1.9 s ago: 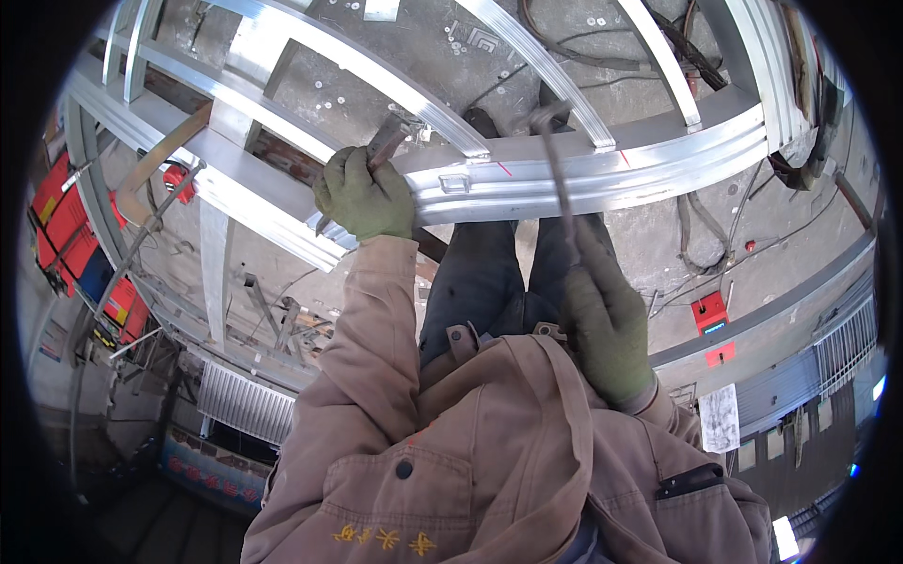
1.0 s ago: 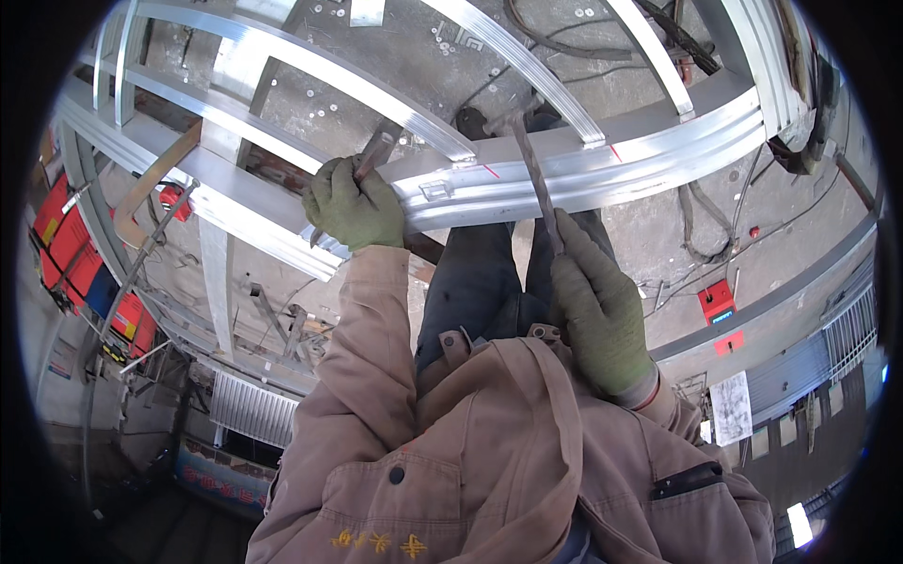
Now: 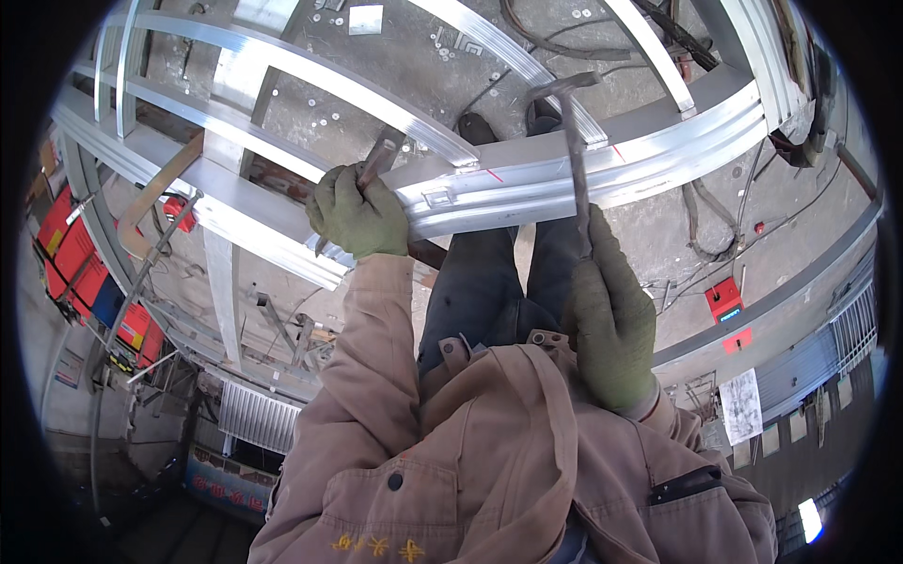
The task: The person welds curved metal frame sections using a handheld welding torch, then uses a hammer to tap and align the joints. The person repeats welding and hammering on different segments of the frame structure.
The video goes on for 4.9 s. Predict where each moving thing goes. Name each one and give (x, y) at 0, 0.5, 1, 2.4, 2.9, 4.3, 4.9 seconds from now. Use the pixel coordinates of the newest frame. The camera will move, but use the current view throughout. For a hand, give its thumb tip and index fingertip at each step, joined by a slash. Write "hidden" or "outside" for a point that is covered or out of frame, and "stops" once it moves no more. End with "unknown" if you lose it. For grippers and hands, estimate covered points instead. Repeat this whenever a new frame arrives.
slim metal-handled hammer: (578, 166) (524, 192) (523, 195) (540, 193) (533, 197) (534, 213) (683, 256)
short rusty steel bar tool: (377, 161) (377, 161) (379, 161) (374, 164) (374, 164) (356, 231) (373, 266)
left hand: (365, 172)/(359, 167) (371, 175)/(360, 168) (370, 173)/(362, 167) (373, 169)/(359, 160) (373, 166)/(360, 161) (351, 235)/(347, 232) (387, 273)/(386, 273)
right hand: (576, 268)/(577, 221) (553, 274)/(553, 227) (553, 276)/(549, 239) (557, 272)/(553, 230) (554, 268)/(551, 231) (552, 285)/(553, 237) (656, 324)/(667, 291)

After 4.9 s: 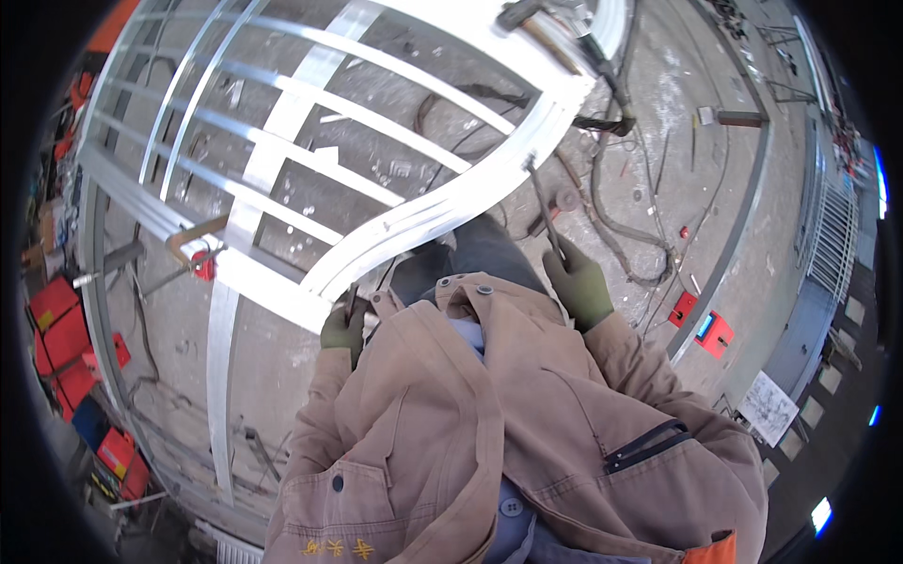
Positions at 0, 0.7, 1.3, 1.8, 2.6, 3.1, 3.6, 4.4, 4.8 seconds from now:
slim metal-handled hammer: (543, 204) (611, 80) hidden hidden hidden hidden hidden hidden hidden
short rusty steel bar tool: (351, 302) (369, 289) (472, 304) (490, 243) (593, 144) (445, 184) (431, 189) stops
handheld welding torch: (593, 51) (593, 51) (573, 15) (612, 4) (456, 73) (451, 129) (444, 135) stops
left hand: (362, 303)/(361, 310) (383, 292)/(386, 301) (480, 303)/(476, 311) (503, 239)/(497, 235) (591, 156)/(578, 154) (454, 176)/(449, 174) (438, 177)/(435, 173) (435, 177)/(426, 176) (441, 177)/(425, 178)
right hand: (550, 254)/(553, 240) (594, 100)/(605, 83) (562, 29)/(568, 25) (625, 25)/(613, 23) (470, 78)/(461, 86) (454, 137)/(455, 137) (448, 145)/(445, 142) (461, 153)/(443, 155) (456, 153)/(450, 145)

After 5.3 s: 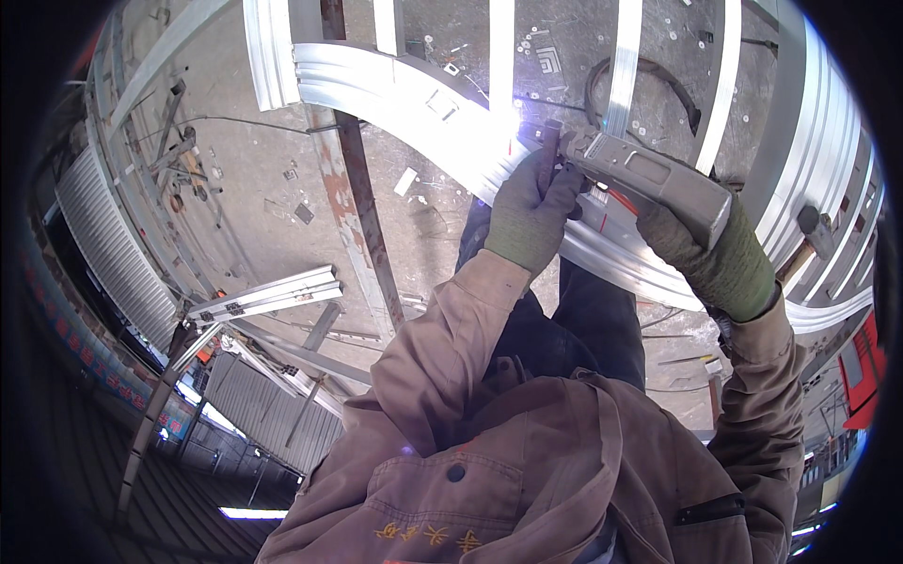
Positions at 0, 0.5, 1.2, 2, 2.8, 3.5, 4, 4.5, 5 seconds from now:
short rusty steel bar tool: (547, 152) (545, 153) (548, 162) (543, 158) (638, 341) (652, 368) (669, 402) (651, 378) (651, 364)
handheld welding torch: (655, 180) (655, 181) (661, 191) (656, 185) (739, 230) (775, 206) (710, 194) (696, 177) (688, 168)
left hand: (575, 174)/(561, 142) (575, 170)/(556, 138) (571, 182)/(566, 149) (566, 174)/(563, 149) (641, 354)/(647, 330) (738, 472)/(740, 456) (709, 452)/(687, 452) (701, 437)/(673, 449) (707, 423)/(683, 456)
right hand: (635, 225)/(645, 193) (636, 224)/(638, 192) (647, 238)/(651, 204) (634, 214)/(632, 186) (729, 292)/(748, 255) (771, 190)/(741, 151) (699, 150)/(648, 151) (674, 143)/(630, 149) (667, 137)/(628, 146)

